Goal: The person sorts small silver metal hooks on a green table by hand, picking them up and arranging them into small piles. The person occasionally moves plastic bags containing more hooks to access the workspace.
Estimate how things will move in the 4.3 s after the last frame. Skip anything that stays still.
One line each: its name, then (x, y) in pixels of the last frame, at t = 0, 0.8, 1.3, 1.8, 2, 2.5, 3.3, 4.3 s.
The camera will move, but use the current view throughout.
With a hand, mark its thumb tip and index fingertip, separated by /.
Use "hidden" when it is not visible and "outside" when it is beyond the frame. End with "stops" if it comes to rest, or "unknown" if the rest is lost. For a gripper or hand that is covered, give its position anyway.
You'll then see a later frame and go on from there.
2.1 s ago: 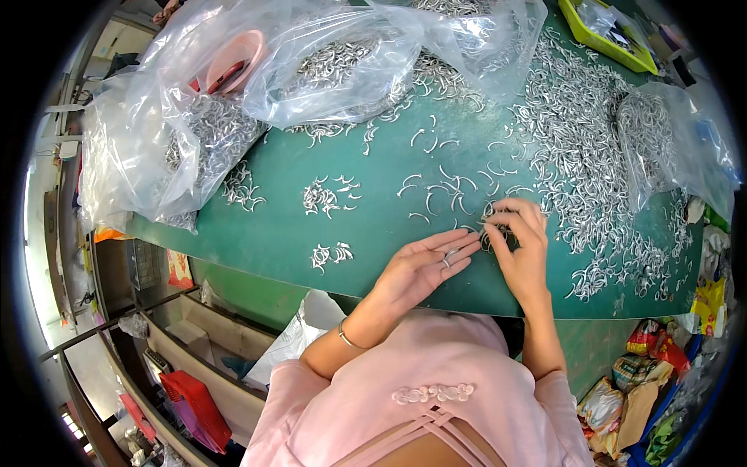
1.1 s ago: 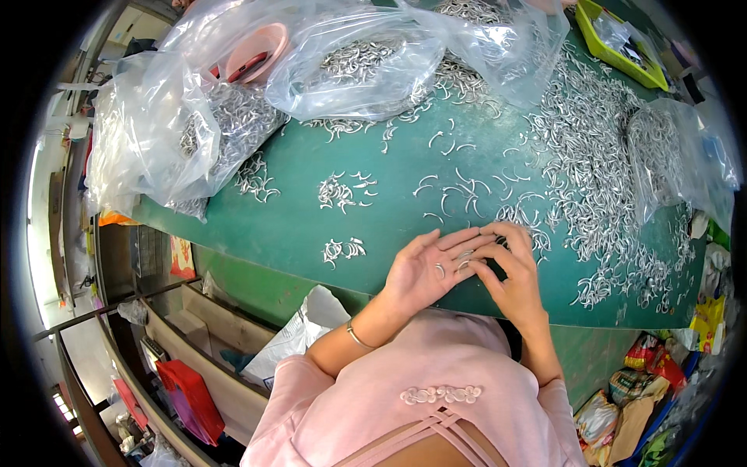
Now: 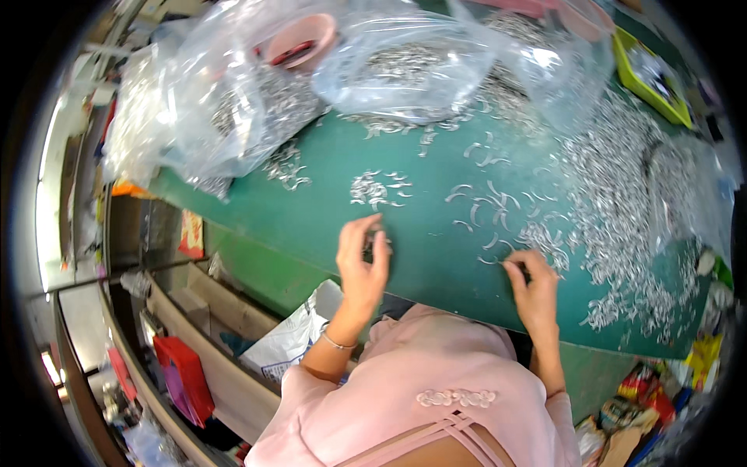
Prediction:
small bunch of silver metal hooks: hidden (493, 283) (519, 247) (514, 221) (520, 216) (523, 214) (530, 212) (518, 218)
left hand: (380, 235)/(383, 220) (501, 261)/(515, 267) (520, 227)/(532, 226) (521, 210)/(530, 202) (526, 207)/(533, 197) (516, 201)/(533, 199) (525, 199)/(541, 193) (521, 213)/(530, 199)
right hand: (509, 264)/(512, 263) (553, 189)/(557, 182) (556, 166)/(559, 162) (556, 176)/(560, 168) (552, 167)/(557, 160) (553, 175)/(561, 167) (567, 176)/(573, 173) (556, 247)/(571, 214)

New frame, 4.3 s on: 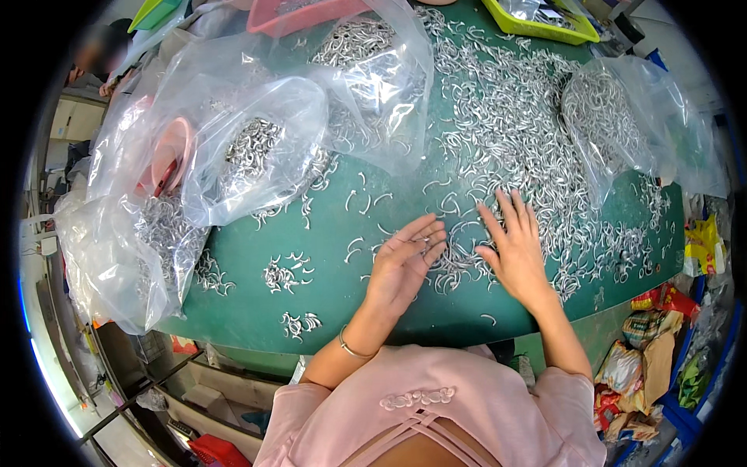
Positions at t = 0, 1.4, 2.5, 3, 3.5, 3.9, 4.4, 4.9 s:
small bunch of silver metal hooks: hidden hidden hidden (450, 292) (505, 244) (505, 153) hidden hidden
left hand: (422, 239)/(431, 217) (406, 287)/(414, 269) (398, 300)/(396, 291) (398, 300)/(396, 290) (406, 291)/(403, 281) (394, 277)/(391, 266) stops
right hand: (481, 247)/(484, 208) (488, 231)/(492, 222) (423, 302)/(424, 293) (433, 296)/(430, 294) (515, 233)/(490, 221) (506, 137)/(487, 133) (501, 125)/(484, 118) (436, 9)/outside

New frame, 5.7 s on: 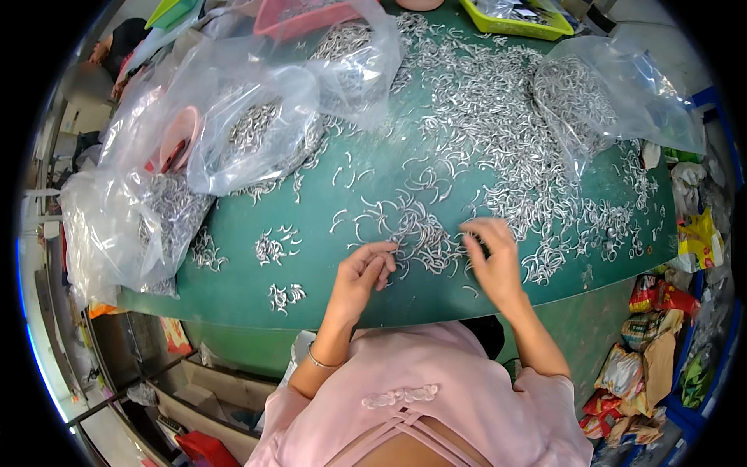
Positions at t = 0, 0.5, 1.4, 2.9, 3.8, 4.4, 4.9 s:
small bunch of silver metal hooks: hidden (393, 272) (353, 270) hidden (277, 277) hidden hidden
left hand: (382, 261)/(393, 247) (389, 258)/(404, 243) (369, 265)/(377, 252) (197, 299)/(196, 280) (262, 271)/(274, 249) (257, 247)/(255, 230) (314, 297)/(308, 286)
right hand: (461, 244)/(459, 229) (444, 211)/(442, 204) (373, 260)/(371, 254) (388, 268)/(380, 262) (383, 283)/(376, 275) (384, 281)/(377, 273) (415, 284)/(401, 257)

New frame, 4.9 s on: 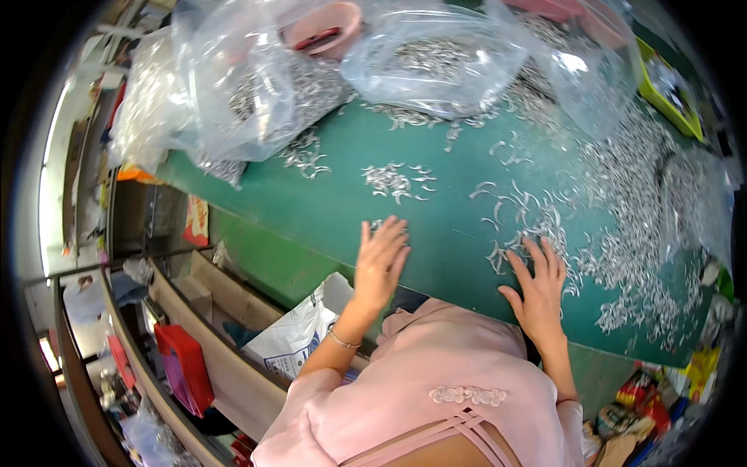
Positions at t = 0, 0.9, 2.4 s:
left hand: (405, 251)/(407, 237) (506, 252)/(511, 237) (531, 239)/(536, 232)
right hand: (510, 283)/(515, 253) (536, 258)/(540, 253) (574, 267)/(577, 263)

